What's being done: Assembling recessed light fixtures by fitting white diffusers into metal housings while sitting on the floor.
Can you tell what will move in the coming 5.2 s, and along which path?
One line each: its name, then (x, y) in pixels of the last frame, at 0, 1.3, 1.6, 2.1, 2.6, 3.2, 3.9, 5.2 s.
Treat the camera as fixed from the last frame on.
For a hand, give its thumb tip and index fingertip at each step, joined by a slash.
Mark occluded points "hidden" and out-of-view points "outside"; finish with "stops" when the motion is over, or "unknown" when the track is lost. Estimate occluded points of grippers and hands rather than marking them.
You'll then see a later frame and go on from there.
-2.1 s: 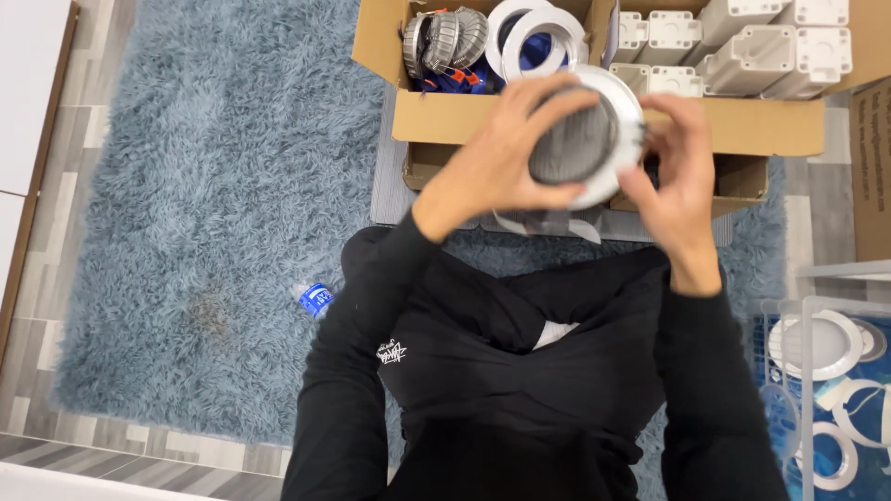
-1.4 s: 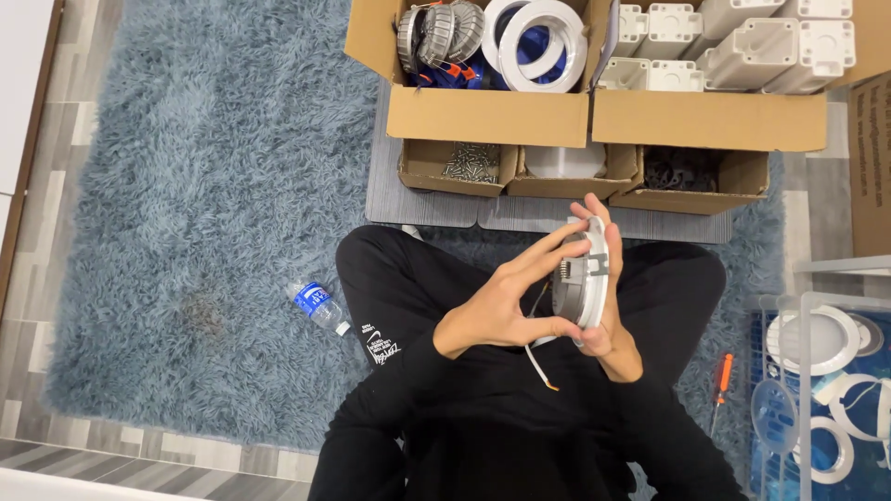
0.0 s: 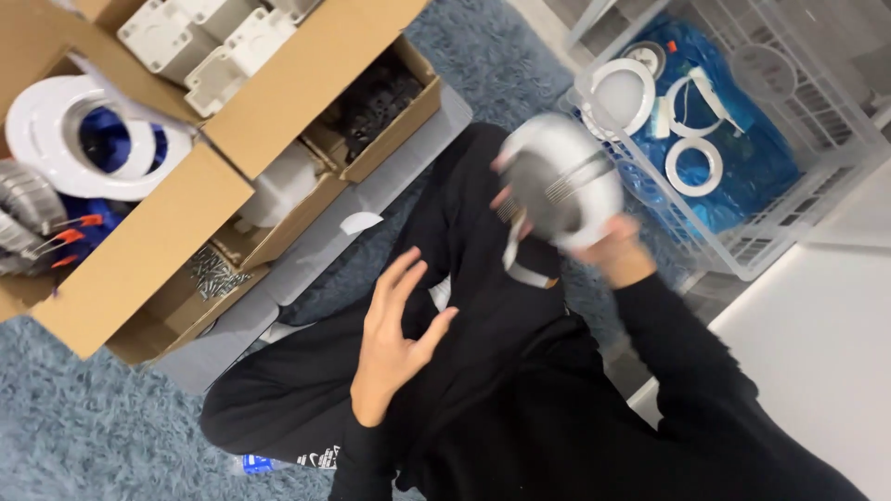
assembled downlight with white cable: (560, 181) (690, 58) (646, 55) (646, 55) (646, 55) (646, 55) (646, 55) hidden
white trim ring: (109, 142) (109, 142) (109, 142) (109, 142) (109, 142) (34, 198) (307, 286) (324, 262)
left hand: (456, 311)/(418, 258) (436, 295)/(429, 275) (426, 293)/(419, 273) (196, 266)/(169, 250) unknown
right hand: (604, 214)/(527, 141) (711, 53)/(721, 39) (668, 52)/(687, 26) (435, 176)/(431, 162) (440, 181)/(438, 172) (436, 178)/(432, 170) (242, 231)/(257, 209) (330, 243)/(309, 210)

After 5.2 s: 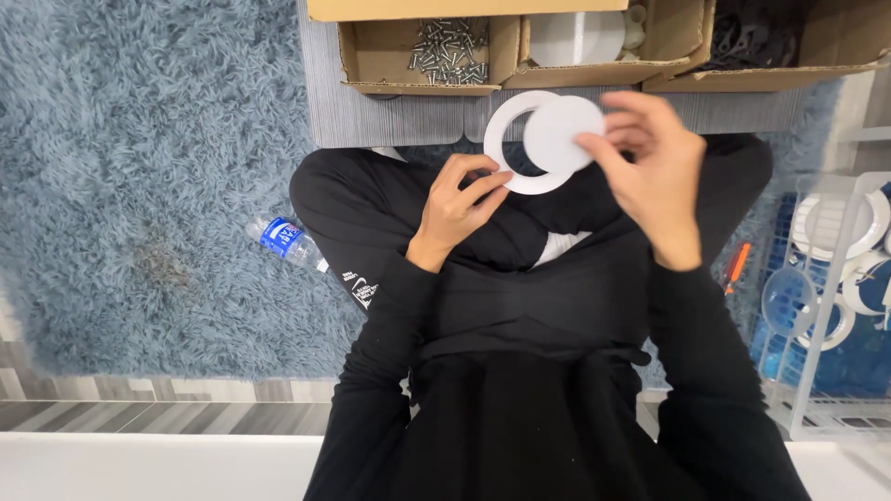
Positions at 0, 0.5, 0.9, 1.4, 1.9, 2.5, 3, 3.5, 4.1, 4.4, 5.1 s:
white trim ring: (532, 142) (535, 146) (534, 146) (532, 146) (535, 145) (552, 181) outside outside outside stops
white diffuser disc: (564, 134) (538, 148) (538, 146) (533, 145) (534, 145) (551, 180) outside outside outside stops
finned metal housing with orange clips: outside outside outside outside outside outside outside outside outside outside (618, 93)
left hand: (504, 185)/(508, 176) (510, 181)/(513, 179) (509, 181)/(511, 179) (508, 182)/(510, 180) (512, 181)/(511, 178) (507, 208)/(504, 206) (493, 29)/(494, 11) (501, 19)/outside outside outside (525, 68)/(580, 24)
right hand: (584, 139)/(617, 92) (552, 145)/(566, 121) (553, 138)/(566, 117) (545, 136)/(561, 122) (538, 158)/(552, 131) (608, 145)/(616, 119) (666, 134)/(673, 104) (622, 190)/(621, 172) (606, 203)/(602, 190) (604, 195)/(600, 182) (666, 134)/(810, 1)

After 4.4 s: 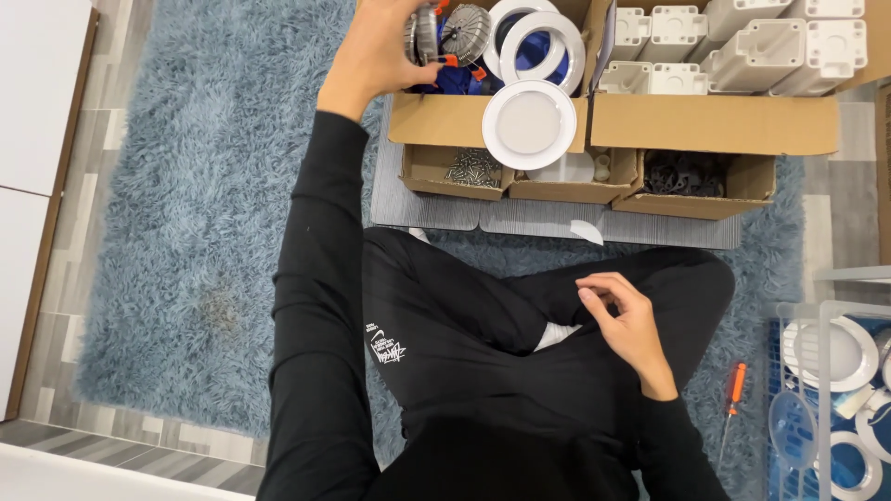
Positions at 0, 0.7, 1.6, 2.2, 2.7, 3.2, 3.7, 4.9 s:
white trim ring: (529, 125) (529, 125) (529, 125) (529, 125) (529, 125) (529, 125) (535, 130) (605, 233)
finned metal housing with orange clips: (423, 36) (552, 198) (559, 115) (524, 121) (520, 122) (522, 122) (530, 125) (575, 243)
left hand: (432, 73)/(437, 6) (501, 181)/(536, 168) (533, 133)/(526, 75) (508, 119)/(507, 95) (505, 122)/(504, 98) (507, 119)/(496, 98) (531, 155)/(543, 83) (585, 293)/(589, 197)
right hand: (582, 295)/(579, 286) (587, 225)/(636, 161) (608, 112)/(621, 79) (541, 131)/(546, 94) (537, 133)/(542, 99) (540, 134)/(544, 101) (543, 135)/(548, 104) (571, 309)/(636, 166)

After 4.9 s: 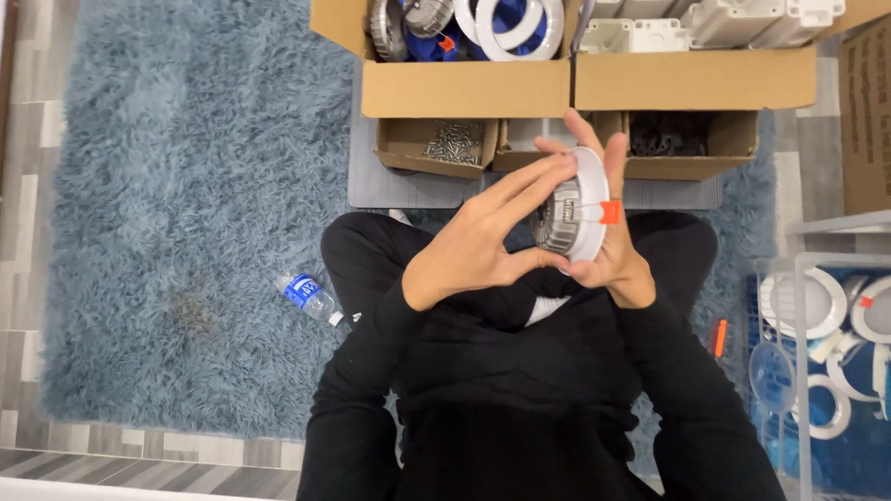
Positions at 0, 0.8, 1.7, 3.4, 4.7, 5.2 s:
white trim ring: (589, 205) (604, 279) (609, 280) (816, 308) stops
finned metal housing with orange clips: (560, 216) (576, 285) (594, 276) hidden hidden hidden
left hand: (572, 267)/(572, 167) (583, 312)/(578, 223) (619, 316)/(618, 249) (480, 215)/(482, 196) (487, 11)/outside (492, 38)/(497, 28)
right hand: (559, 285)/(618, 132) (618, 342)/(642, 210) (654, 298)/(631, 225) (826, 313)/(825, 340) (629, 210)/(630, 197) (525, 146)/(533, 146)

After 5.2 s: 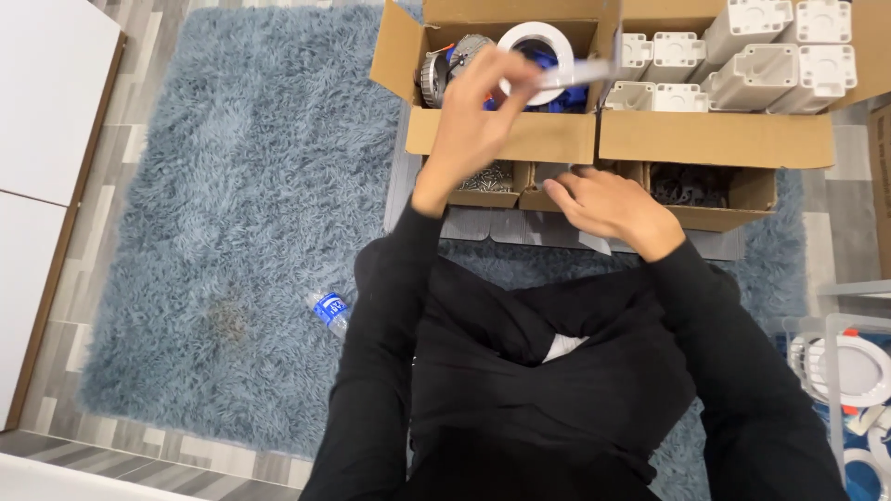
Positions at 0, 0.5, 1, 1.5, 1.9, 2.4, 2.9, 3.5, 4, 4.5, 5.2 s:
white trim ring: (564, 75) (509, 214) (507, 203) (515, 148) (528, 156) (534, 172) (534, 172) (538, 177) (549, 152) stops
white diffuser disc: hidden hidden hidden (570, 183) (649, 188) (584, 202) (550, 189) (548, 176) (533, 145) (543, 150) (544, 153)
left hand: (532, 95)/(537, 88) (475, 227)/(478, 232) (473, 216)/(478, 221) (479, 166)/(489, 170) (503, 194)/(509, 185) (542, 232)/(537, 202) (555, 215)/(549, 184) (558, 208)/(542, 166) (542, 181)/(525, 141) (543, 187)/(538, 157) (534, 171)/(538, 161)
right hand: (553, 189)/(561, 190) (540, 173)/(555, 190) (547, 182)/(561, 195) (609, 183)/(585, 188) (674, 192)/(689, 177) (608, 210)/(619, 183) (574, 196)/(579, 167) (531, 204)/(573, 148) (542, 182)/(574, 129) (546, 186)/(575, 123) (544, 184)/(577, 119)

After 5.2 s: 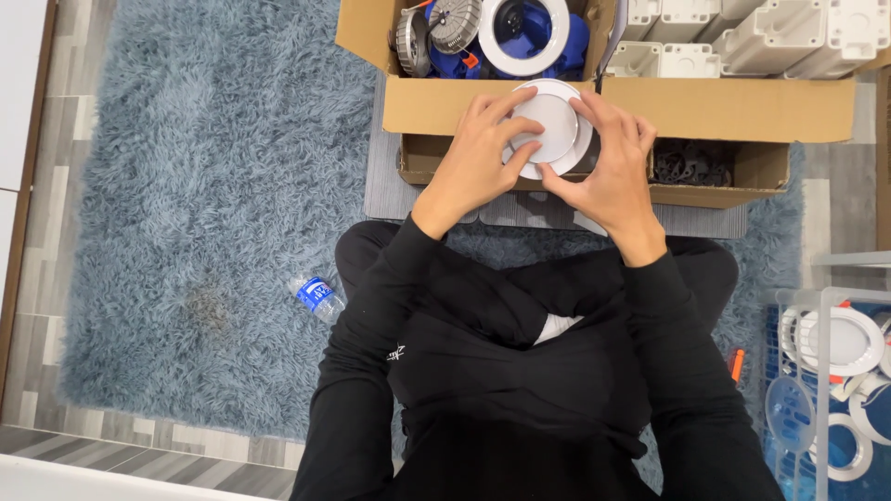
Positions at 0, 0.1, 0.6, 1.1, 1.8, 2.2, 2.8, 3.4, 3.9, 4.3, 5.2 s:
white trim ring: (548, 129) (548, 129) (549, 127) (552, 118) (555, 101) (546, 115) stops
white diffuser disc: (544, 128) (544, 128) (546, 125) (550, 117) (553, 98) (546, 114) stops
finned metal housing with orange clips: (454, 21) (454, 21) (454, 21) (454, 21) (454, 21) (454, 21) (462, 21) (409, 28) (457, 395) (452, 371) (472, 260)
left hand: (533, 149)/(538, 138) (534, 147)/(536, 136) (546, 142)/(537, 121) (547, 148)/(543, 105) (543, 139)/(542, 108) (523, 104)/(516, 69) (466, 61)/outside (468, 78)/outside (512, 358)/(489, 288) (508, 350)/(495, 296) (515, 222)/(519, 167)
right hand: (544, 164)/(583, 91) (545, 163)/(583, 92) (541, 160)/(575, 92) (551, 157)/(582, 92) (596, 254)/(619, 218) (657, 280)/(690, 253) (658, 283)/(685, 263) (655, 277)/(682, 259) (548, 342)/(563, 297) (511, 353)/(521, 331) (578, 201)/(603, 182)

